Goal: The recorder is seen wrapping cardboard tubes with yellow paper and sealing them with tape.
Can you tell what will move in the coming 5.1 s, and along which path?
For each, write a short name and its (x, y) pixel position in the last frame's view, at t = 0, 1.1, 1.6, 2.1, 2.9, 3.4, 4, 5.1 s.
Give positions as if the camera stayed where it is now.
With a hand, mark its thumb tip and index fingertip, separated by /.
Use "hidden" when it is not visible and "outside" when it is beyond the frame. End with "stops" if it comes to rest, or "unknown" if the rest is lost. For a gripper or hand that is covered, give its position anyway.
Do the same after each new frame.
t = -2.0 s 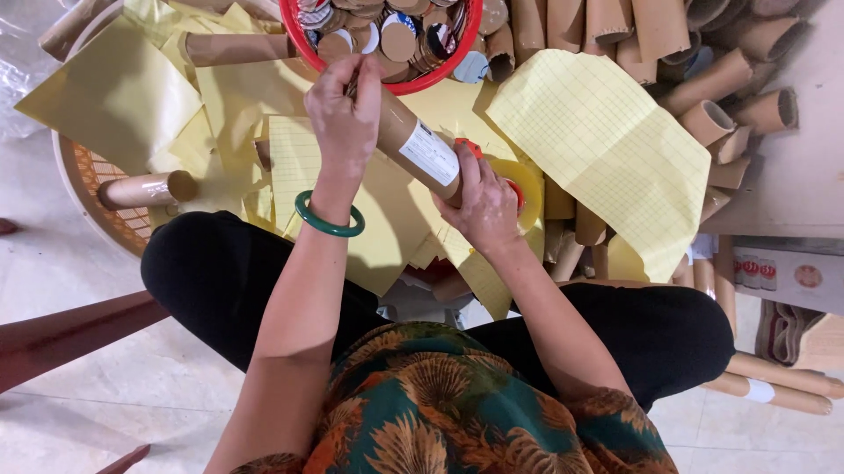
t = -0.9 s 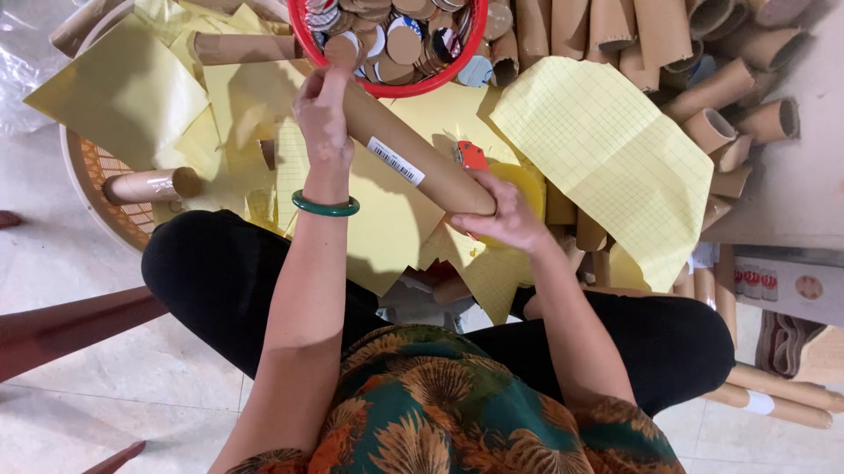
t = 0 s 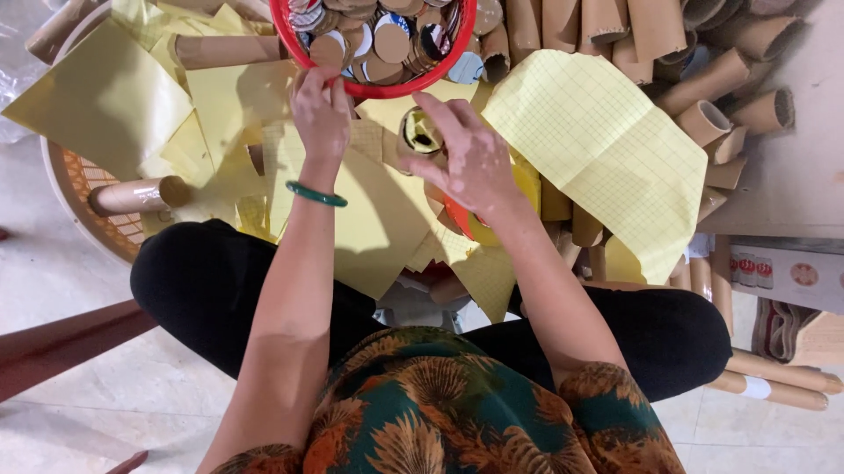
cardboard tube with white barcode label: (422, 138) (467, 132) (428, 122) (405, 130) (409, 122) (411, 111) (414, 111) (406, 111)
orange tape dispenser with tape roll: (481, 211) (481, 211) (481, 211) (481, 211) (481, 211) (481, 211) (481, 211) (509, 209)
round cardboard cap: hidden hidden hidden hidden hidden hidden (386, 70) (395, 95)
small yellow paper sheet: (363, 217) (368, 225) (365, 241) (374, 248) (383, 233) stops
left hand: (338, 77)/(338, 75) (383, 149)/(376, 119) (391, 171)/(397, 155) (432, 185)/(423, 166) (341, 99)/(340, 94) (340, 52)/(334, 35) (397, 95)/(380, 13) (406, 129)/(383, 34)
right hand: (397, 163)/(421, 100) (477, 149)/(511, 95) (435, 136)/(462, 82) (406, 148)/(413, 79) (399, 140)/(397, 71) (397, 143)/(417, 52) (402, 145)/(420, 52) (467, 237)/(504, 180)

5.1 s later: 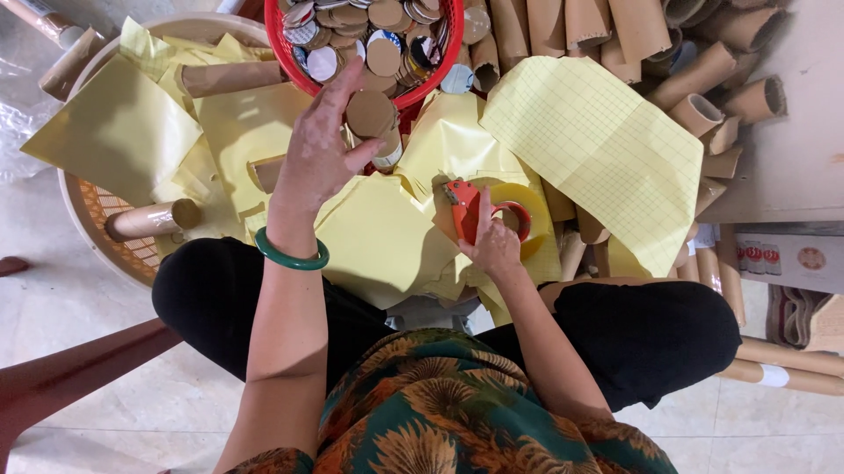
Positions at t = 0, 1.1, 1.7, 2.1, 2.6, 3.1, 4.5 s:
cardboard tube with white barcode label: (376, 128) (366, 140) (366, 140) (366, 140) (355, 147) (359, 136) (360, 129)
orange tape dispenser with tape roll: (491, 215) (430, 157) (456, 166) (439, 167) (445, 169) (455, 162) (436, 160)
left hand: (385, 144)/(355, 57) (379, 84)/(391, 79) (353, 68)/(371, 74) (341, 76)/(357, 80) (380, 164)/(391, 85) (378, 151)/(377, 88) (355, 100)/(347, 83)
right hand: (459, 245)/(491, 187) (460, 173)/(461, 106) (483, 174)/(486, 126) (466, 169)/(461, 133) (473, 173)/(463, 133) (483, 167)/(476, 130) (470, 170)/(460, 131)

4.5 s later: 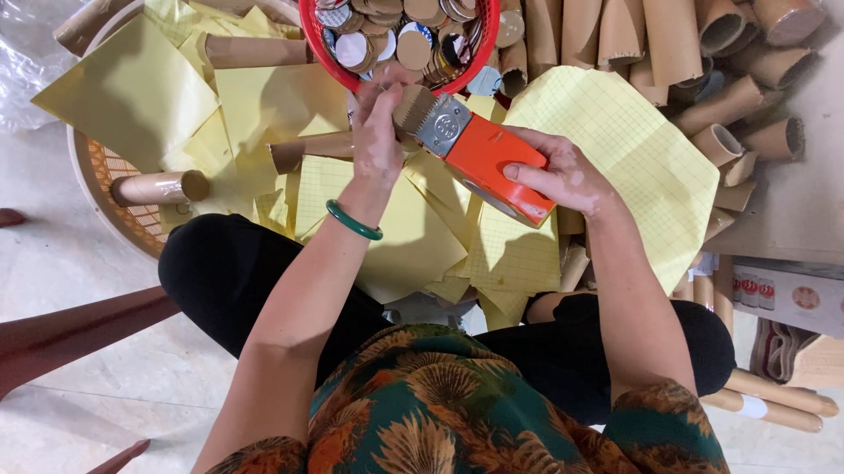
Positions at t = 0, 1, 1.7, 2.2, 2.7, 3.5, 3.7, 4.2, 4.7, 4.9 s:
orange tape dispenser with tape roll: (488, 161) (500, 159) (492, 177) (511, 144) (521, 144) (470, 130) (485, 143) (490, 151) (479, 157) (490, 165)
left hand: (395, 91)/(388, 74) (416, 143)/(438, 87) (450, 144)/(417, 90) (429, 113)/(384, 75) (400, 110)/(399, 57) (393, 66)/(403, 67) (361, 55)/(370, 54) (371, 79)/(374, 86) (394, 86)/(413, 91) (410, 90)/(414, 86)
right hand: (507, 174)/(498, 135) (522, 170)/(509, 134) (489, 180)/(496, 147) (465, 185)/(477, 129) (538, 155)/(535, 107) (486, 151)/(481, 97) (498, 155)/(490, 109) (501, 162)/(496, 122) (497, 166)/(485, 134) (509, 179)/(495, 145)

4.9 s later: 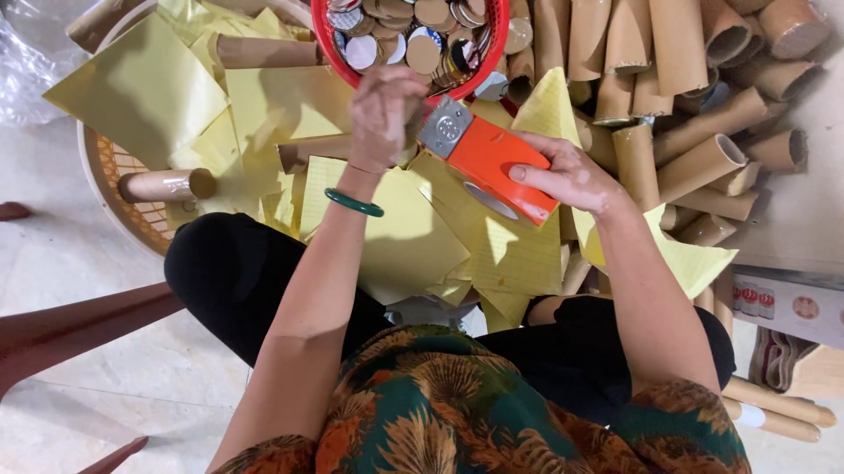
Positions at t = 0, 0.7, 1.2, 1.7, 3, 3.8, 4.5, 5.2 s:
cardboard tube with white barcode label: (406, 125) (415, 106) (411, 78) (414, 190) (406, 192) (406, 102) (438, 178) (473, 180)
orange tape dispenser with tape roll: (494, 162) (527, 140) (513, 171) (509, 184) (481, 200) (534, 190) (517, 169) (487, 192)
round cardboard cap: (407, 102) (410, 101) (414, 58) hidden hidden hidden hidden hidden
left hand: (417, 84)/(420, 81) (439, 98)/(403, 73) (435, 101)/(381, 54) (438, 178)/(411, 146) (402, 151)/(383, 130) (414, 140)/(385, 86) (445, 163)/(425, 140) (450, 151)/(488, 166)
right hand: (513, 176)/(500, 142) (475, 187)/(491, 132) (488, 196)/(514, 151) (516, 193)/(523, 164) (477, 201)/(486, 181) (542, 201)/(541, 170) (488, 200)/(510, 149) (512, 161)/(517, 135)

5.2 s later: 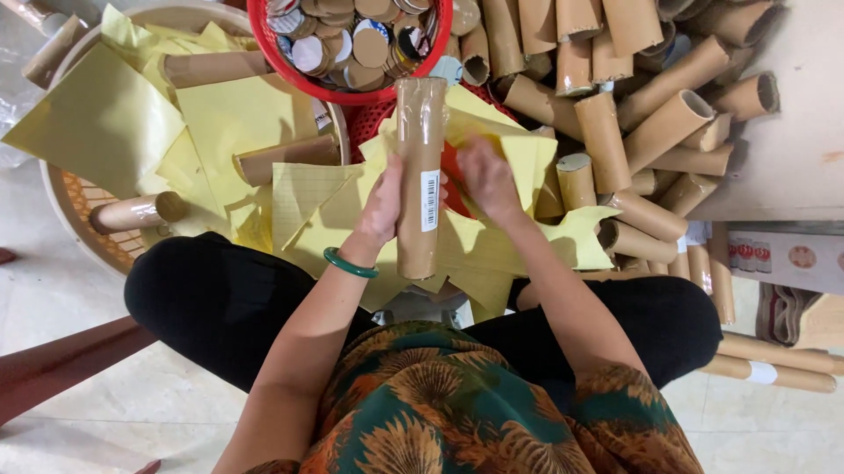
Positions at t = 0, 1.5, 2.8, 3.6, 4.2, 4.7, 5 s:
cardboard tube with white barcode label: (419, 178) (507, 148) hidden hidden hidden hidden hidden
rolled red and white label sheet: (322, 116) (322, 116) (322, 116) (300, 104) (350, 161) (405, 184) (428, 185)
left hand: (395, 151)/(439, 161) (474, 231)/(469, 203) (349, 178)/(341, 171) (308, 130)/(292, 111) (313, 177)/(324, 164) (412, 193)/(402, 173) (436, 196)/(427, 175)
right hand: (466, 152)/(469, 125) (535, 82)/(539, 58) (414, 144)/(407, 140) (400, 171)/(391, 167) (385, 157)/(396, 135) (424, 175)/(425, 152) (467, 170)/(469, 155)

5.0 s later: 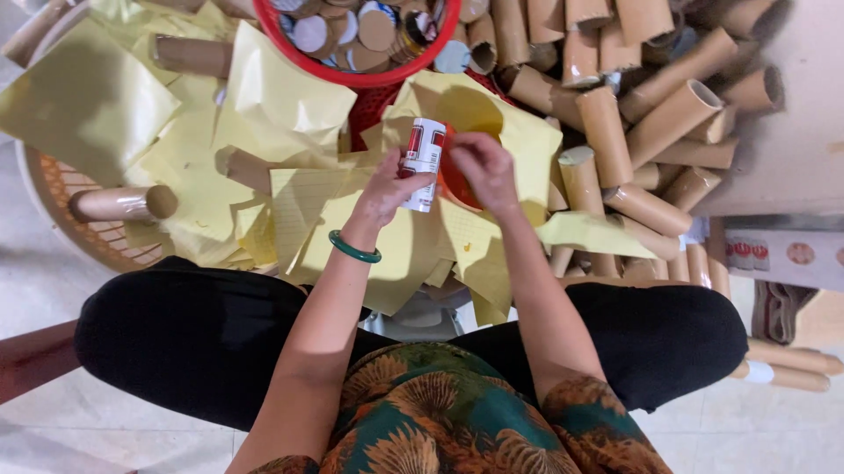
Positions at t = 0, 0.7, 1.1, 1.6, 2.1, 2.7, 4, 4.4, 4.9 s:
rolled red and white label sheet: (422, 163) (382, 138) (375, 136) (451, 163) (331, 109) (412, 149) (389, 123) stops
plain cardboard tube with taped end: (605, 136) (605, 136) (605, 136) (592, 125) (433, 147) (470, 189) stops
white barcode sticker: hidden hidden (388, 140) (464, 173) (344, 122) hidden (452, 131) (426, 163) (423, 166)
left hand: (430, 175)/(422, 153) (387, 144)/(388, 128) (374, 121)/(384, 111) (443, 133)/(470, 152) (318, 80)/(343, 86) (413, 140)/(419, 123) (443, 149)/(403, 104) (418, 152)/(396, 96) (421, 161)/(397, 91)
right hand: (463, 148)/(465, 131) (490, 100)/(498, 95) (453, 120)/(452, 114) (569, 139)/(610, 104) (418, 169)/(393, 162) (427, 165)/(435, 140) (455, 158)/(452, 157) (459, 165)/(448, 174) (440, 192)/(438, 192)

